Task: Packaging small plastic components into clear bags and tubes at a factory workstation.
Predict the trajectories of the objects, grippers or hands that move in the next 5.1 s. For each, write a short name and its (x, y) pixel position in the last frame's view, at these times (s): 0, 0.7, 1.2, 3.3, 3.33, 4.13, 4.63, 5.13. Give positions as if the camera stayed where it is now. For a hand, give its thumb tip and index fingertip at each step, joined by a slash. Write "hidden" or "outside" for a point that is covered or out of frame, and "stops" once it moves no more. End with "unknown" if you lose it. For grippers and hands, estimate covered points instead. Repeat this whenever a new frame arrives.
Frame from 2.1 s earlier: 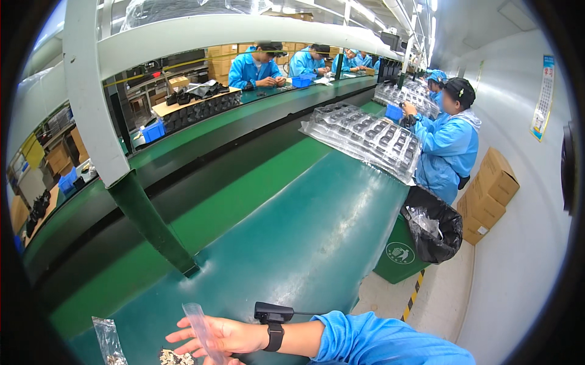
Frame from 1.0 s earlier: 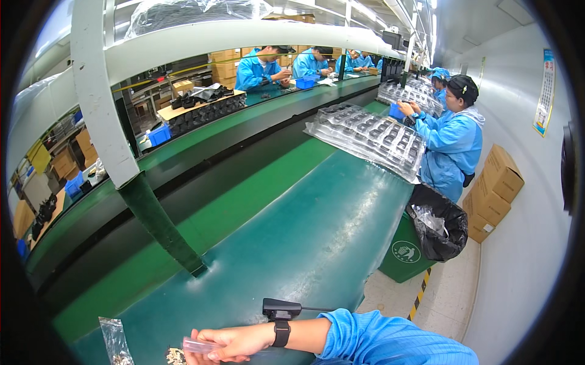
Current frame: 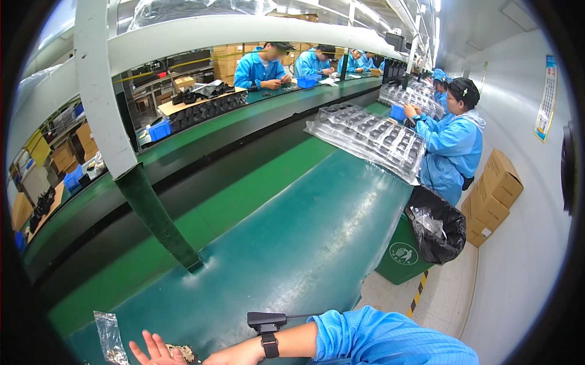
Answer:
long narrow clear plastic sleeve: (194, 363) outside outside (184, 364) (183, 364) (168, 338) (160, 338) (160, 330)
left hand: outside/(136, 347) outside (137, 363)/outside outside outside (132, 358)/(129, 339) (121, 356)/(119, 340) (128, 356)/(121, 342)
right hand: outside outside outside outside outside (202, 325)/(191, 312) (201, 330)/(188, 316) (191, 313)/(191, 311)

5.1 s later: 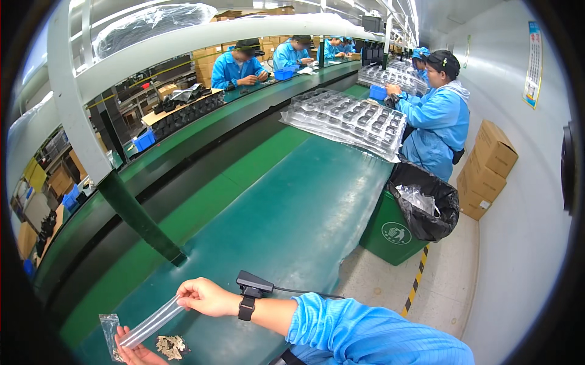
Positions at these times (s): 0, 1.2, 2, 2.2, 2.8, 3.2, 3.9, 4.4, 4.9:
long narrow clear plastic sleeve: (153, 322) (153, 318) (167, 321) (168, 317) (165, 323) (153, 319) (173, 333) stops
left hand: (126, 349)/(119, 336) (132, 336)/(130, 330) (142, 335)/(140, 335) (142, 331)/(142, 330) (134, 334)/(146, 342) (130, 343)/(137, 334) (165, 331)/(164, 326) (175, 337)/(167, 324) (177, 331)/(175, 327)
right hand: (178, 305)/(179, 303) (180, 305)/(175, 298) (196, 301)/(203, 301) (196, 297)/(201, 299) (191, 296)/(196, 301) (191, 302)/(192, 302) (201, 333)/(192, 322) (198, 336)/(198, 338) (197, 335)/(202, 339)

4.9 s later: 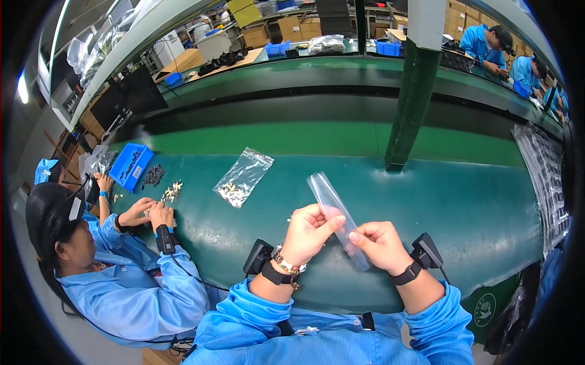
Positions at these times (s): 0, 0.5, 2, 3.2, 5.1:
long narrow clear plastic sleeve: (338, 220) (340, 218) (337, 225) (327, 204) (380, 210)
left hand: (341, 223)/(341, 217) (330, 213)/(334, 201) (330, 217)/(328, 208) (270, 197)/(282, 188) (337, 238)/(335, 241)
right hand: (351, 239)/(348, 245) (356, 232)/(344, 233) (347, 243)/(336, 240) (366, 220)/(362, 208) (416, 211)/(394, 195)

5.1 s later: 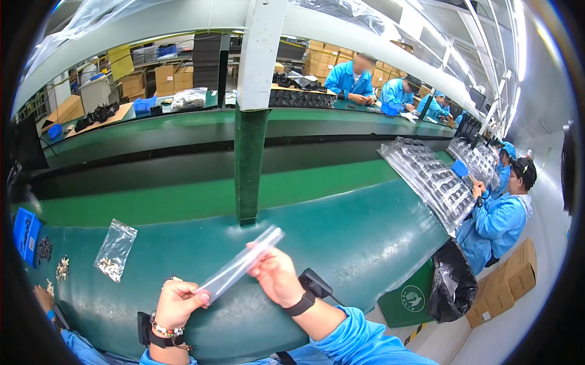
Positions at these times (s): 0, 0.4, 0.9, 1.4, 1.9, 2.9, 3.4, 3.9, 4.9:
long narrow clear plastic sleeve: (239, 266) (237, 251) (235, 237) (196, 240) (194, 242) (241, 245) (247, 244) (249, 244) (269, 242)
left hand: (208, 298)/(209, 301) (215, 294)/(216, 295) (217, 290)/(212, 278) (200, 287)/(198, 278) (199, 286)/(199, 284) (222, 299)/(213, 284) unknown
right hand: (272, 260)/(249, 249) (218, 297)/(209, 291) (224, 283)/(217, 277) (211, 290)/(204, 278) (211, 291)/(213, 290) (232, 277)/(226, 264) (246, 266)/(242, 258) (254, 275)/(248, 260) (263, 272)/(265, 246)

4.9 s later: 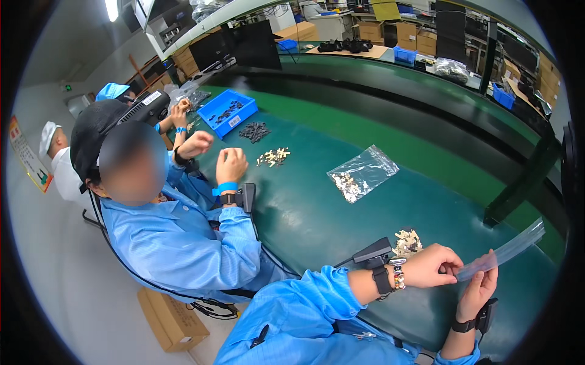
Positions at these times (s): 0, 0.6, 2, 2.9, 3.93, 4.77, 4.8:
long narrow clear plastic sleeve: (502, 254) (473, 233) (465, 219) (459, 220) (525, 294) (517, 305) (518, 310)
left hand: (453, 283)/(460, 272) (434, 272)/(440, 260) (435, 260)/(435, 258) (428, 265)/(436, 255) (433, 235)/(434, 235) (433, 219)/(433, 220) (433, 209)/(433, 211)
right hand: (479, 275)/(490, 254) (445, 272)/(451, 258) (441, 265)/(442, 254) (440, 267)/(441, 255) (501, 313)/(504, 306) (487, 331)/(499, 325) (489, 332)/(501, 327)

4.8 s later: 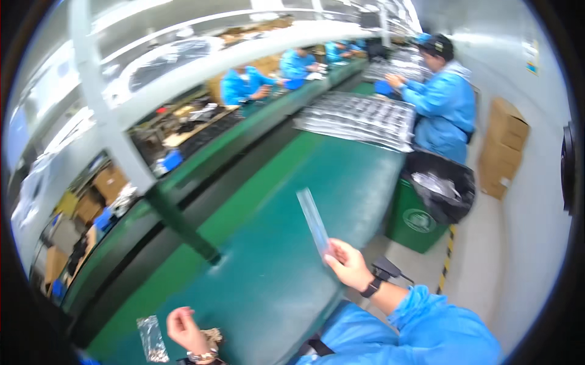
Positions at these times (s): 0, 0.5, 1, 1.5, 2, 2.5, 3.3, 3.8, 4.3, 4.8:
long narrow clear plastic sleeve: (314, 225) (434, 172) hidden hidden hidden hidden hidden hidden hidden hidden
clear zip bag of small parts: (152, 339) (152, 339) (152, 339) (152, 339) (151, 331) (153, 338) (174, 321) (178, 320) (173, 321) (168, 320)
pile of small cream and black plastic components: (211, 338) (211, 338) (211, 338) (209, 341) hidden hidden (200, 287) (184, 307) (184, 321) (181, 321)
left hand: (183, 314)/(185, 313) outside/(139, 364) outside (170, 337)/(134, 327) (165, 332)/(134, 323) (155, 338)/(126, 326) (194, 325)/(156, 304) (198, 323)/(164, 304) (193, 323)/(156, 304) (187, 322)/(153, 306)
right hand: (326, 260)/(327, 243) (452, 177)/(453, 166) (276, 305)/(258, 295) (219, 353)/(206, 346) (217, 354)/(210, 348) (215, 353)/(217, 348) (181, 265)/(182, 276) (154, 273)/(155, 284) (153, 284)/(152, 290) (153, 291)/(145, 287)

